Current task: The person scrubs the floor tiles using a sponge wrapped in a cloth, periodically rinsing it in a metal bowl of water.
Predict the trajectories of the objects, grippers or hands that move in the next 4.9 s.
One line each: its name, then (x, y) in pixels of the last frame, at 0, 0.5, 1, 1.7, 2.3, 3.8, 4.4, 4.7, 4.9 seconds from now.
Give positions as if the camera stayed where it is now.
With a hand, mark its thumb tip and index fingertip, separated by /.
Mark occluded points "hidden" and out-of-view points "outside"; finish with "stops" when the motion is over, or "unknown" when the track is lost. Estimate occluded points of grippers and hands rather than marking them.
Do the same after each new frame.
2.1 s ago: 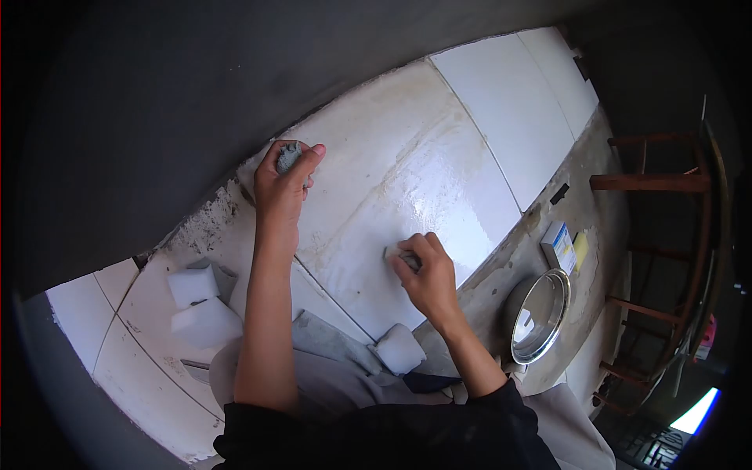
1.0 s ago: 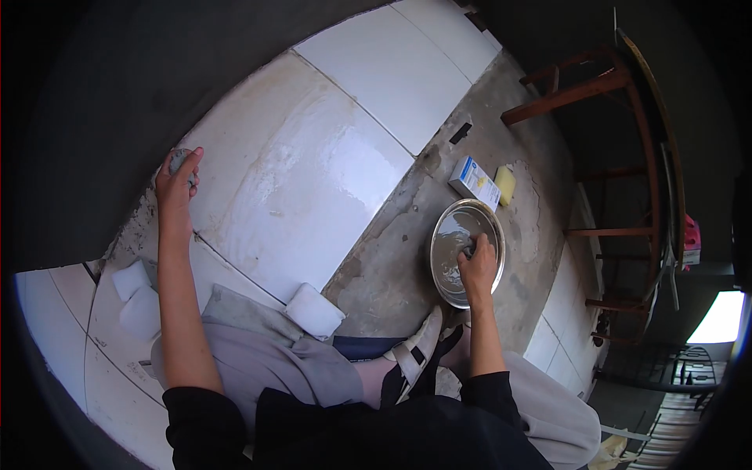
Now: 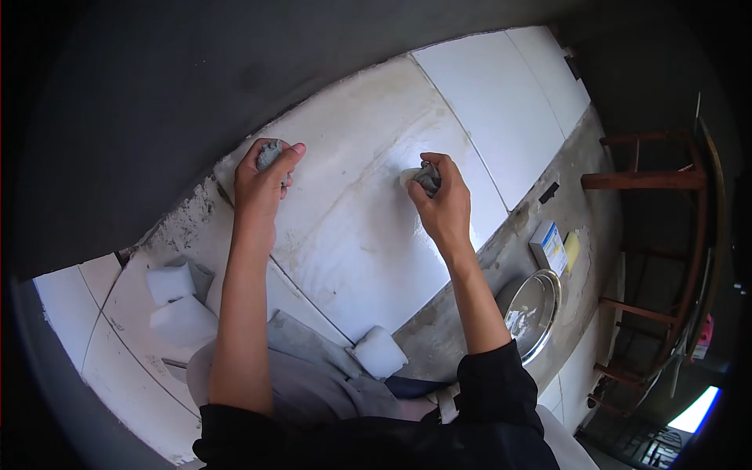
white sponge wrapped in gray cloth: (422, 179) (404, 165) (438, 116) (405, 149) (405, 138) (315, 263) (308, 249) (294, 262) (304, 287)
small crumpled gray cloth: (271, 156) (267, 157) (266, 159) (263, 159) (257, 159) (255, 154) stops
left hand: (303, 146)/(289, 155) (296, 145)/(284, 155) (295, 150)/(282, 158) (291, 147)/(280, 157) (286, 145)/(277, 156) (284, 140)/(274, 151) stops
right hand: (413, 185)/(425, 161) (404, 165)/(409, 145) (435, 114)/(438, 106) (408, 137)/(410, 129) (395, 145)/(399, 136) (318, 278)/(305, 255) (312, 276)/(301, 249) (300, 292)/(285, 264) (307, 306)/(292, 279)

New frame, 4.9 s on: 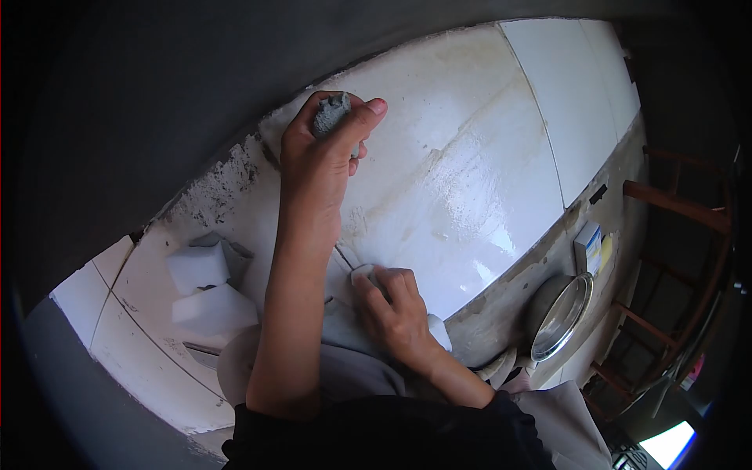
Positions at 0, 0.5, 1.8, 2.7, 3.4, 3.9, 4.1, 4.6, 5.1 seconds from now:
white sponge wrapped in gray cloth: (368, 276) (384, 223) (488, 125) (527, 161) (496, 192) (481, 294) (480, 297) (470, 315) (462, 321)
small crumpled gray cloth: (333, 115) (335, 120) (341, 123) (346, 125) (351, 117) (390, 229) (401, 301) (402, 367) (384, 351)
left hand: (383, 101)/(365, 116) (384, 107)/(365, 118) (380, 114)/(364, 123) (386, 115)/(368, 128) (392, 108)/(373, 118) (405, 203)/(403, 181) (410, 296)/(421, 261) (402, 373)/(417, 336) (383, 355)/(390, 319)
right hand: (367, 296)/(357, 269) (393, 237)/(386, 216) (502, 114)/(508, 109) (532, 147)/(538, 142) (505, 197)/(513, 189) (491, 317)/(509, 305) (489, 330)/(507, 316) (477, 347)/(497, 338) (473, 354)/(490, 337)

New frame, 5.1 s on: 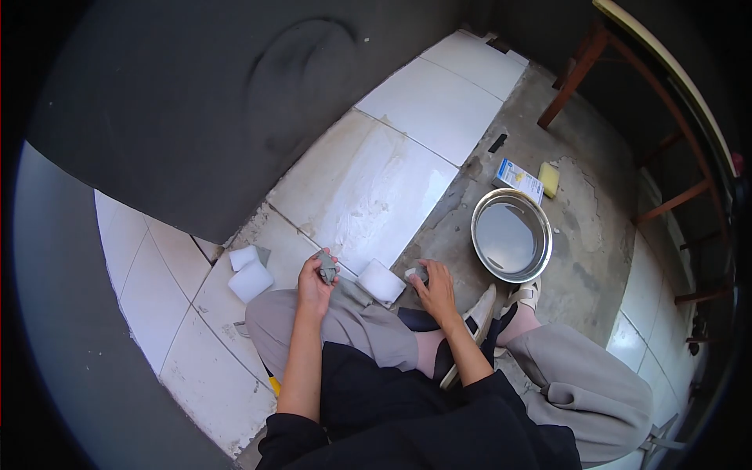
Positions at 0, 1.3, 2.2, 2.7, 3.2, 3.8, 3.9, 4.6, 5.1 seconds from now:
small crumpled gray cloth: (327, 267) (516, 218) (516, 212) (506, 228) (513, 218) (515, 226) (507, 229) (517, 215) (447, 165)
left hand: (318, 259)/(326, 248) (418, 284)/(422, 265) (367, 241)/(367, 228) (366, 240)/(366, 227) (366, 241)/(365, 229) (368, 241)/(367, 228) (368, 241)/(368, 228) (368, 241)/(368, 228) (311, 182)/(311, 173)
right hand: (412, 276)/(421, 261) (511, 212)/(512, 214) (508, 203)/(513, 211) (500, 228)/(504, 219) (512, 213)/(510, 205) (506, 227)/(508, 219) (500, 237)/(502, 225) (515, 203)/(515, 217) (445, 163)/(442, 156)

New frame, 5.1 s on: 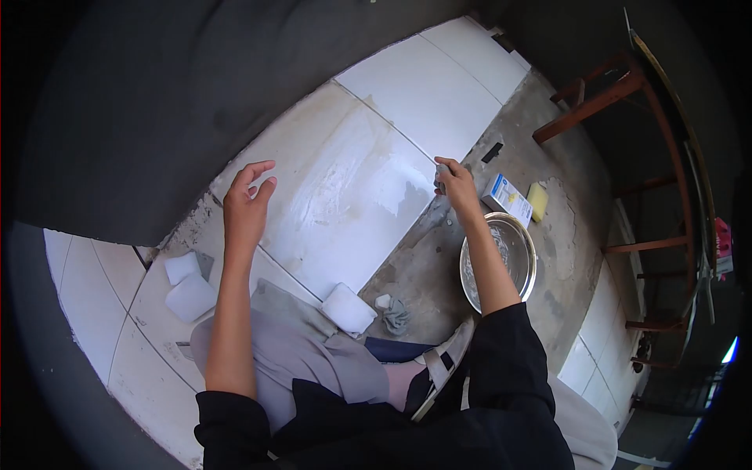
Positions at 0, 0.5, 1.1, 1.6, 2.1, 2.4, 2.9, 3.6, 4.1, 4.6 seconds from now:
small crumpled gray cloth: (442, 175) (402, 140) (372, 88) (364, 90) (386, 117) (407, 138) (409, 158) (317, 238) (287, 261) (328, 239)
left hand: (271, 183)/(271, 169) (252, 176)/(252, 168) (248, 184)/(249, 175) (250, 187)/(250, 178) (243, 187)/(244, 177) (241, 183)/(242, 173) (245, 174)/(246, 164) (240, 169)/(241, 158) (239, 167)/(240, 156) (228, 166)/(229, 154)
right hand: (440, 173)/(437, 162) (393, 134)/(420, 124) (377, 89)/(368, 77) (368, 93)/(359, 90) (395, 119)/(384, 116) (417, 141)/(405, 135) (409, 162)/(409, 151) (324, 263)/(314, 239) (285, 287)/(280, 262) (338, 234)/(328, 219)

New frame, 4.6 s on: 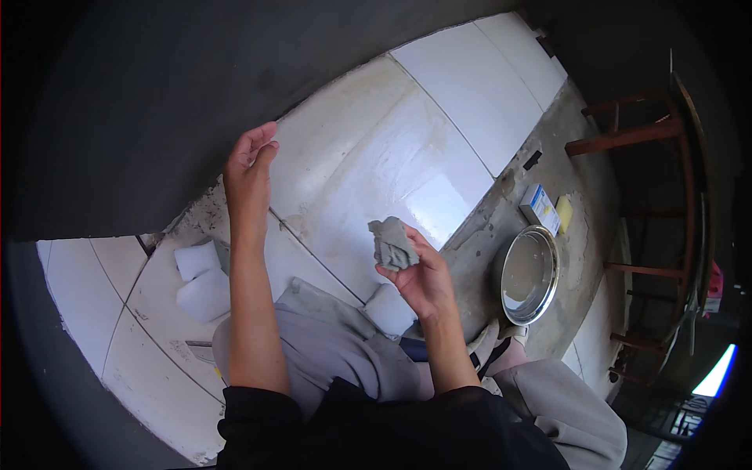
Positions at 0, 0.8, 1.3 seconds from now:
small crumpled gray cloth: (392, 244) (521, 273) (521, 274)
right hand: (408, 241)/(392, 220) (516, 278)/(525, 262) (513, 275)/(522, 263)

